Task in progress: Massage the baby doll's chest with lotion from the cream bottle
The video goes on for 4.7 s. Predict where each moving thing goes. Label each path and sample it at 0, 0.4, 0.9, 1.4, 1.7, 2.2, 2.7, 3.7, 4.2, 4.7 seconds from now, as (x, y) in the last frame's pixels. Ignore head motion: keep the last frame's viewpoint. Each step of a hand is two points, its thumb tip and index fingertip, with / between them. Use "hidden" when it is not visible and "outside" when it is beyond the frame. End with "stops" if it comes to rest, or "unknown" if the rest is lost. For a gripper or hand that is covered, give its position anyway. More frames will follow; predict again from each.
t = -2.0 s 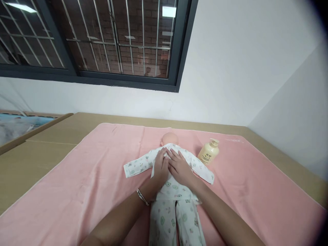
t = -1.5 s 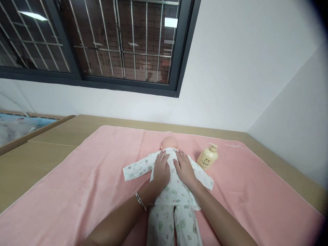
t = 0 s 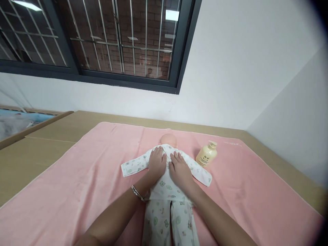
left hand: (164, 154)/(163, 147) (165, 155)/(164, 148) (165, 155)/(164, 148) (166, 157)/(167, 149) (170, 163)/(169, 156) (166, 156)/(167, 149) (166, 157)/(168, 150) (165, 157)/(168, 151) (165, 157)/(168, 151) (169, 162)/(170, 155)
right hand: (171, 162)/(171, 153) (174, 158)/(173, 150) (173, 158)/(173, 150) (173, 159)/(171, 151) (175, 155)/(173, 149) (174, 159)/(173, 151) stops

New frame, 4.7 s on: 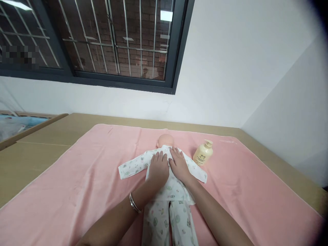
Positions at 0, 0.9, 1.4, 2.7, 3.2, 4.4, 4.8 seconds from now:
left hand: (166, 162)/(167, 155) (163, 165)/(168, 155) (160, 159)/(164, 152) (159, 157)/(160, 150) (160, 157)/(161, 152) (160, 158)/(162, 152) (172, 149)/(173, 142)
right hand: (171, 159)/(169, 148) (171, 156)/(171, 149) (169, 162)/(169, 152) (168, 165)/(165, 154) (167, 167)/(163, 156) (167, 167)/(163, 157) (182, 153)/(179, 143)

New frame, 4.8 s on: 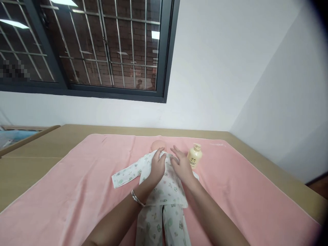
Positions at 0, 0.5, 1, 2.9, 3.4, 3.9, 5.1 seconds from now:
left hand: (164, 154)/(165, 148) (180, 137)/(188, 138) (182, 140)/(191, 141) (157, 163)/(177, 162) unknown
right hand: (173, 158)/(170, 148) (192, 151)/(191, 140) (194, 147)/(191, 144) (161, 179)/(158, 158) (139, 212)/(143, 175) (159, 171)/(156, 154) (157, 171)/(152, 162)

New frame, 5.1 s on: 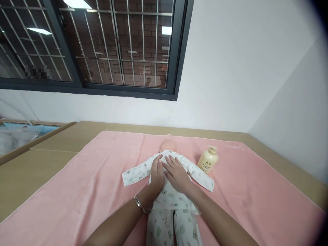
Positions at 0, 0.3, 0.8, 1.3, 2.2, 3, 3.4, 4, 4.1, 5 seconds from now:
left hand: (160, 161)/(163, 156) (161, 162)/(163, 157) (164, 166)/(166, 159) (165, 168)/(167, 160) (168, 168)/(169, 159) (169, 166)/(168, 157) (169, 167)/(169, 157) (171, 171)/(170, 161) (171, 172)/(170, 162) (169, 167)/(170, 158)
right hand: (167, 171)/(162, 161) (169, 171)/(170, 159) (170, 165)/(169, 156) (171, 167)/(173, 158) (173, 167)/(170, 159) (173, 171)/(171, 163) (173, 167)/(173, 156) stops

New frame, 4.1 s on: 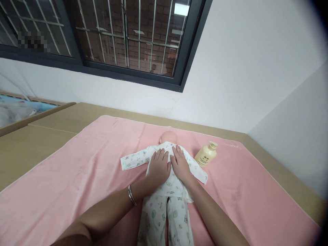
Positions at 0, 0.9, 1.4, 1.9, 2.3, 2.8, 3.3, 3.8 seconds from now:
left hand: (168, 162)/(168, 152) (167, 157)/(168, 149) (168, 159)/(169, 152) (166, 155)/(166, 148) (167, 157)/(168, 150) (164, 153)/(165, 148) (161, 154)/(164, 148) (158, 154)/(162, 148)
right hand: (171, 155)/(173, 147) (171, 156)/(171, 147) (171, 156)/(171, 147) (170, 161)/(170, 151) (171, 157)/(169, 149) (168, 162)/(167, 152) (170, 159)/(169, 148) (167, 165)/(164, 153)

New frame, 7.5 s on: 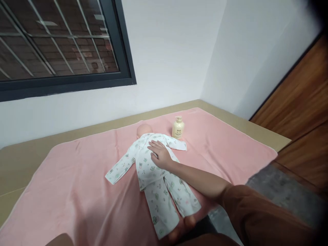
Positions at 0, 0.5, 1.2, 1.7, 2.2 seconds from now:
right hand: (152, 154)/(146, 148) (153, 155)/(147, 150) (178, 117)/(176, 112) (178, 121)/(175, 118) (174, 120)/(174, 116)

